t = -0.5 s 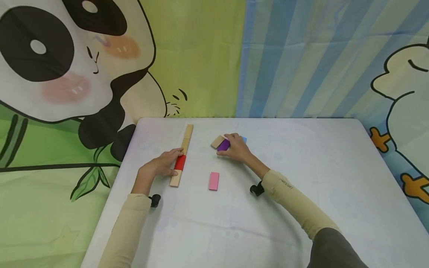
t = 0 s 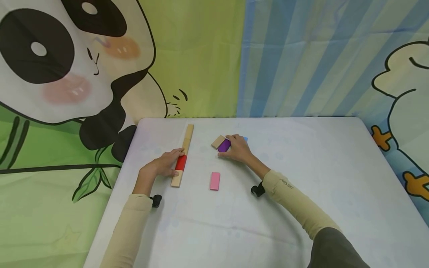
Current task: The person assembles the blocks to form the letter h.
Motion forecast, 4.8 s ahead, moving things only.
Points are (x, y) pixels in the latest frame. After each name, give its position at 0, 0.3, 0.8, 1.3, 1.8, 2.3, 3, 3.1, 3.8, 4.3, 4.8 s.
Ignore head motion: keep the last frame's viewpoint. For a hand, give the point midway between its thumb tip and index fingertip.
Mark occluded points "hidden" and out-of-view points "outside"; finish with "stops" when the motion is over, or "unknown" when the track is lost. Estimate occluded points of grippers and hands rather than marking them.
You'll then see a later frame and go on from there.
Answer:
purple rectangular block: (225, 146) (225, 146) (225, 146) (217, 162) stops
right hand: (221, 145) (221, 145) (223, 147) (215, 163) (215, 164) (214, 165) (213, 164) (214, 164) (214, 164) (217, 152) (217, 150)

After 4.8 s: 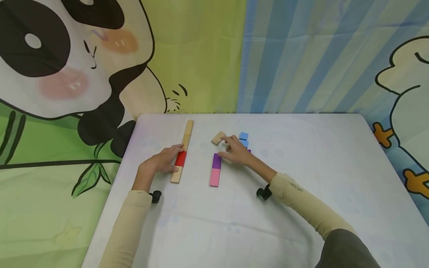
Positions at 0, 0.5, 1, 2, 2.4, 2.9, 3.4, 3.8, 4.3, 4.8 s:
plain wooden block: (218, 138) (218, 138) (218, 138) (218, 138) (217, 138) (209, 138) (196, 143) stops
right hand: (217, 146) (227, 136) (228, 135) (216, 135) (216, 139) (209, 140) (194, 144) (194, 143) (194, 140) (243, 125)

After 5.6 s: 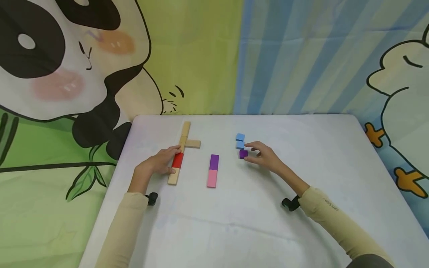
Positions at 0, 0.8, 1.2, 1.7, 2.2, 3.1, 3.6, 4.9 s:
small purple square block: (243, 154) (243, 155) (243, 156) (234, 151) (209, 145) (203, 144) stops
right hand: (244, 153) (240, 157) (238, 158) (231, 152) (205, 145) (199, 145) (197, 145) (231, 126)

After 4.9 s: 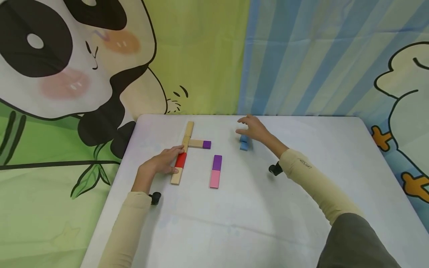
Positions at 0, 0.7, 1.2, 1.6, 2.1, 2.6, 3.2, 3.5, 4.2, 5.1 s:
small blue square block: (244, 147) (244, 147) (243, 146) (243, 146) (236, 142) (218, 144) (214, 145) stops
small blue square block: (244, 138) (244, 138) (244, 138) (244, 138) (244, 138) (244, 138) (244, 138) (244, 138) (243, 137) (218, 149)
right hand: (235, 127) (246, 140) (243, 145) (242, 148) (235, 143) (215, 145) (212, 145) (216, 137) (241, 138) (218, 151)

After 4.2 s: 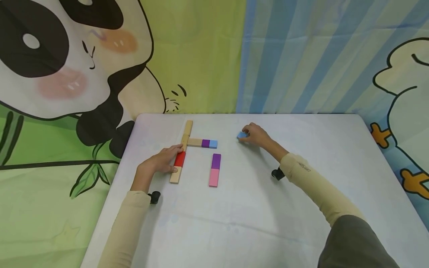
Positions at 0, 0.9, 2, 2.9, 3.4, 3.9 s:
small blue square block: (242, 136) (217, 148) (215, 150) stops
right hand: (239, 136) (216, 150) (217, 150) (214, 140) stops

